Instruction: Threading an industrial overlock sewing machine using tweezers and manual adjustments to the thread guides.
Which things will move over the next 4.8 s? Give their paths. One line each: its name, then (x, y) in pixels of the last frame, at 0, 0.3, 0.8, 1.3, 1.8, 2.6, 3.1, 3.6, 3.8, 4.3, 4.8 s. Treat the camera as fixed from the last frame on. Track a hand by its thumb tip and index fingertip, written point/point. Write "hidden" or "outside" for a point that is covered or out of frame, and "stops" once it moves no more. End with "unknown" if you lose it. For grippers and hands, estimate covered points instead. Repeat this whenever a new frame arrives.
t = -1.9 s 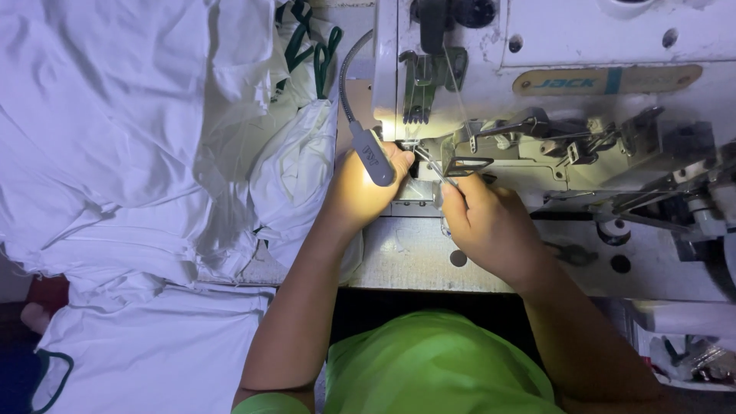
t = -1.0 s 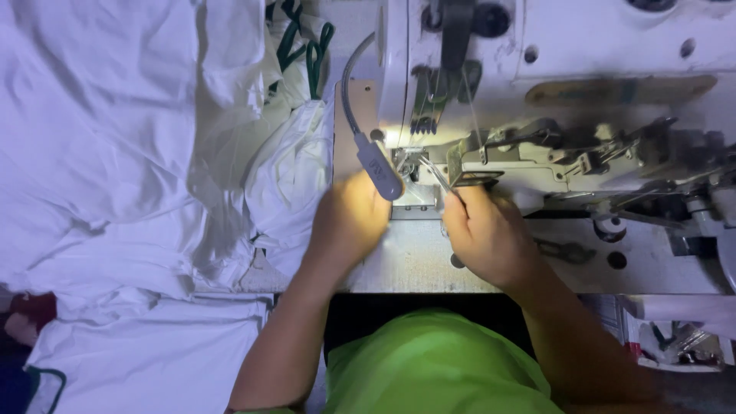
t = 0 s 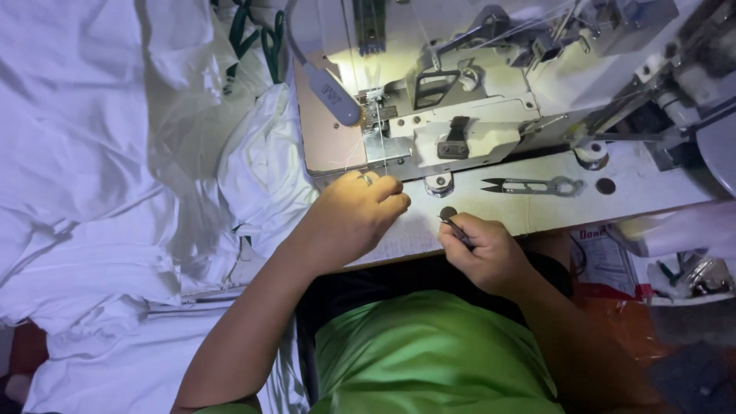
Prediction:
curved metal tweezers: (462, 236) (461, 205) (470, 197) (470, 197) (470, 197) (456, 200) (417, 200) (401, 182) (399, 181) (417, 165) (423, 152)
metal thread snips with black blades: (534, 186) (534, 186) (523, 187) (490, 227) (477, 224) (542, 198) stops
white sewing thread: (383, 155) (384, 170) (393, 167) (405, 163) (402, 163) (386, 156) (376, 151) (370, 148) (370, 147) (372, 136) (368, 119)
left hand: (399, 203)/(398, 207) (410, 228)/(399, 233) (420, 213)/(411, 213) (439, 206)/(429, 205) (434, 211)/(429, 208) (317, 198)/(321, 210) (369, 169)/(380, 173) (367, 161)/(384, 159) (369, 161)/(385, 157) (342, 178)/(338, 147) (357, 128)/(355, 126)
right hand: (444, 237)/(444, 243) (454, 218)/(454, 200) (514, 193)/(517, 178) (484, 224)/(471, 214) (464, 220)/(468, 220) (456, 201)/(447, 197) (422, 211)/(409, 193) (408, 188)/(392, 174) (406, 186)/(391, 175) (412, 154)/(397, 160) (406, 136)/(388, 138)

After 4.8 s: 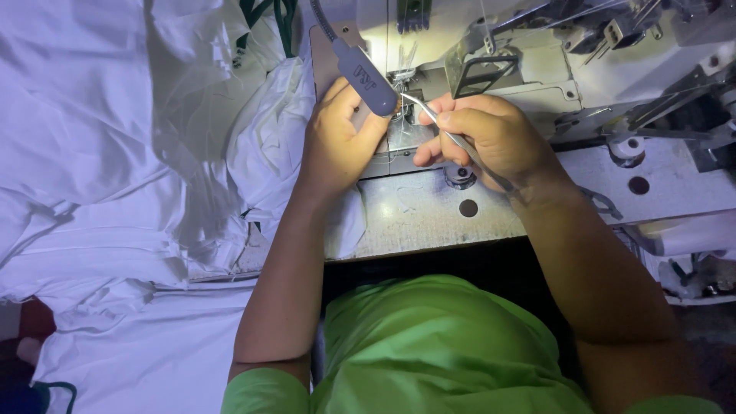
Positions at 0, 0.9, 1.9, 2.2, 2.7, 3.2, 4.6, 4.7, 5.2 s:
curved metal tweezers: (459, 140) (455, 140) (450, 138) (449, 137) (451, 137) (453, 135) (441, 110) (440, 108) (446, 116)
white sewing thread: (401, 101) (403, 97) (404, 94) (404, 93) (405, 94) (407, 91) (412, 95) (413, 94) (423, 96)
left hand: (390, 110)/(387, 108) (393, 112)/(384, 90) (395, 110)/(386, 90) (395, 111)/(386, 91) (397, 111)/(386, 88) (398, 110)/(387, 90) (395, 109)/(386, 91) (394, 108)/(386, 91) (379, 102)/(373, 84)
right hand: (443, 121)/(421, 123) (444, 117)/(426, 121) (441, 115)/(431, 123) (442, 116)/(430, 122) (443, 114)/(432, 122) (444, 111)/(437, 122) (444, 117)/(450, 126) (441, 114)/(449, 126) (455, 143)/(455, 144)

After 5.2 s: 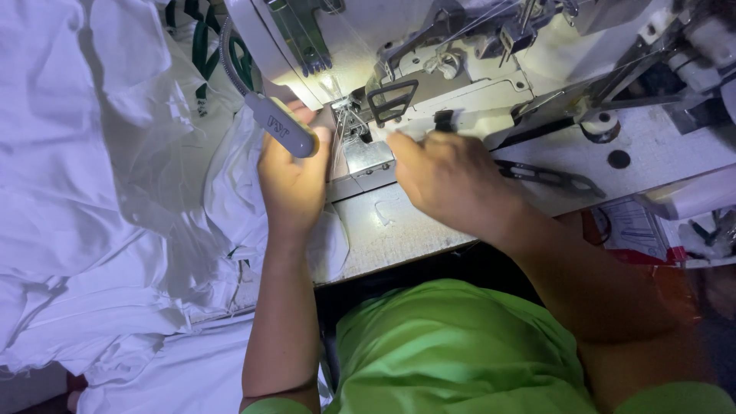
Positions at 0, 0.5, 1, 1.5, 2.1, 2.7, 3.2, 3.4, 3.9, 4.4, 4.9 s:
curved metal tweezers: (390, 137) (460, 244) (401, 171) (340, 286) (431, 208) (418, 202) (428, 201) (434, 205) (429, 210) (427, 209) (456, 226)
white sewing thread: (361, 123) (367, 182) (331, 199) (296, 181) (370, 171) (377, 166) (377, 164) (378, 167) (378, 171) (380, 177) (382, 184)
left hand: (320, 137)/(313, 120) (403, 236)/(412, 227) (339, 257)/(346, 244) (264, 241)/(272, 231) (379, 200)/(396, 203) (385, 192)/(400, 187) (354, 213)/(356, 181) (345, 154)/(331, 146) (312, 120)/(310, 113) (369, 201)/(369, 159) (345, 189)/(353, 183)
right hand: (402, 162)/(403, 162) (469, 248)/(448, 251) (417, 182)/(405, 174) (360, 296)/(343, 286) (439, 214)/(423, 199) (424, 209)/(411, 197) (438, 207)/(421, 207) (444, 211)/(430, 217) (439, 219)/(427, 211) (436, 215)/(423, 212) (440, 200)/(426, 201)

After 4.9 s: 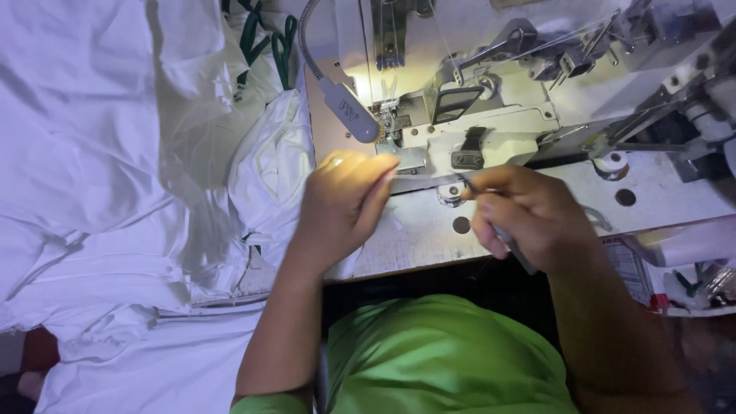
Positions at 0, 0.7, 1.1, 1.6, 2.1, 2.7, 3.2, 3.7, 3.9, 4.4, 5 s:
curved metal tweezers: (493, 223) (451, 171) (441, 166) (436, 165) (435, 163) (434, 162) (434, 164) (438, 160) (435, 155) (428, 132) hidden
white sewing thread: (428, 176) (398, 142) (391, 135) (389, 133) (388, 130) (388, 127) (390, 127) (394, 131) (393, 126) (395, 113) hidden
left hand: (393, 176)/(399, 172) (366, 146)/(358, 153) (387, 146)/(374, 138) (394, 150)/(376, 139) (398, 152)/(371, 134) (398, 151)/(376, 139) (395, 147)/(368, 134) (372, 141)/(366, 137) (367, 139)/(362, 143) (353, 136)/(352, 142) (370, 128)/(382, 128)
right hand: (480, 198)/(467, 197) (427, 152)/(421, 156) (419, 149)/(413, 152) (417, 149)/(409, 150) (417, 147)/(407, 148) (416, 144)/(406, 141) (413, 144)/(403, 141) (415, 138)/(409, 137) (411, 135)/(405, 137) (428, 133)/(429, 145) (489, 103)/(489, 116)

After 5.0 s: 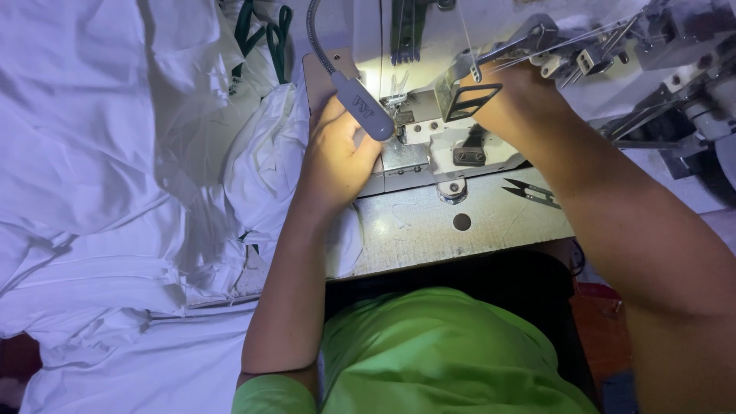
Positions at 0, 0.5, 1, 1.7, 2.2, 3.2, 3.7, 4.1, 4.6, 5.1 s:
left hand: (376, 126)/(388, 126) (345, 105)/(349, 84) (343, 76)/(334, 72) (353, 106)/(354, 103) (345, 100)/(342, 102) (351, 75)/(350, 73) (342, 92)/(358, 83) (341, 31)/(351, 31) (347, 93)/(351, 100) (333, 37)/(348, 25)
right hand: (492, 102)/(492, 114) (539, 95)/(528, 88) (591, 78)/(549, 77) (460, 217)/(454, 204) (462, 211)/(458, 198) (463, 209)/(460, 195) (461, 208)/(458, 194) (457, 210)/(456, 197) stops

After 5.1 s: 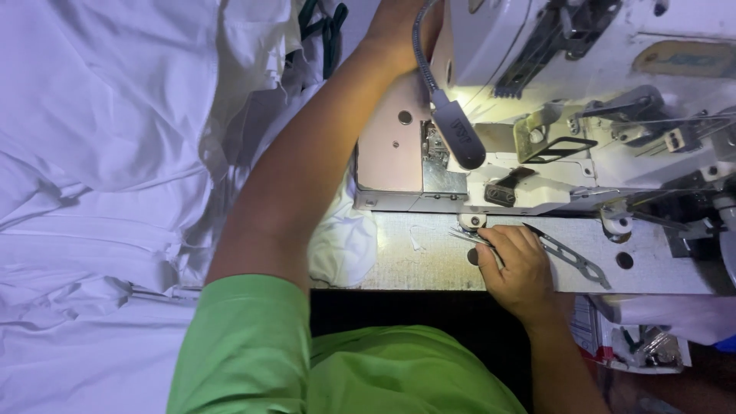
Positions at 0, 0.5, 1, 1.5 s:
curved metal tweezers: (483, 240) (492, 241) (499, 248) (505, 248)
left hand: (396, 49)/(414, 41) (402, 81)/(415, 70) (389, 81)/(395, 64) (395, 88)/(395, 71)
right hand: (479, 246)/(479, 233) (492, 244)/(489, 236) (499, 250)/(495, 242) (507, 247)/(502, 238)

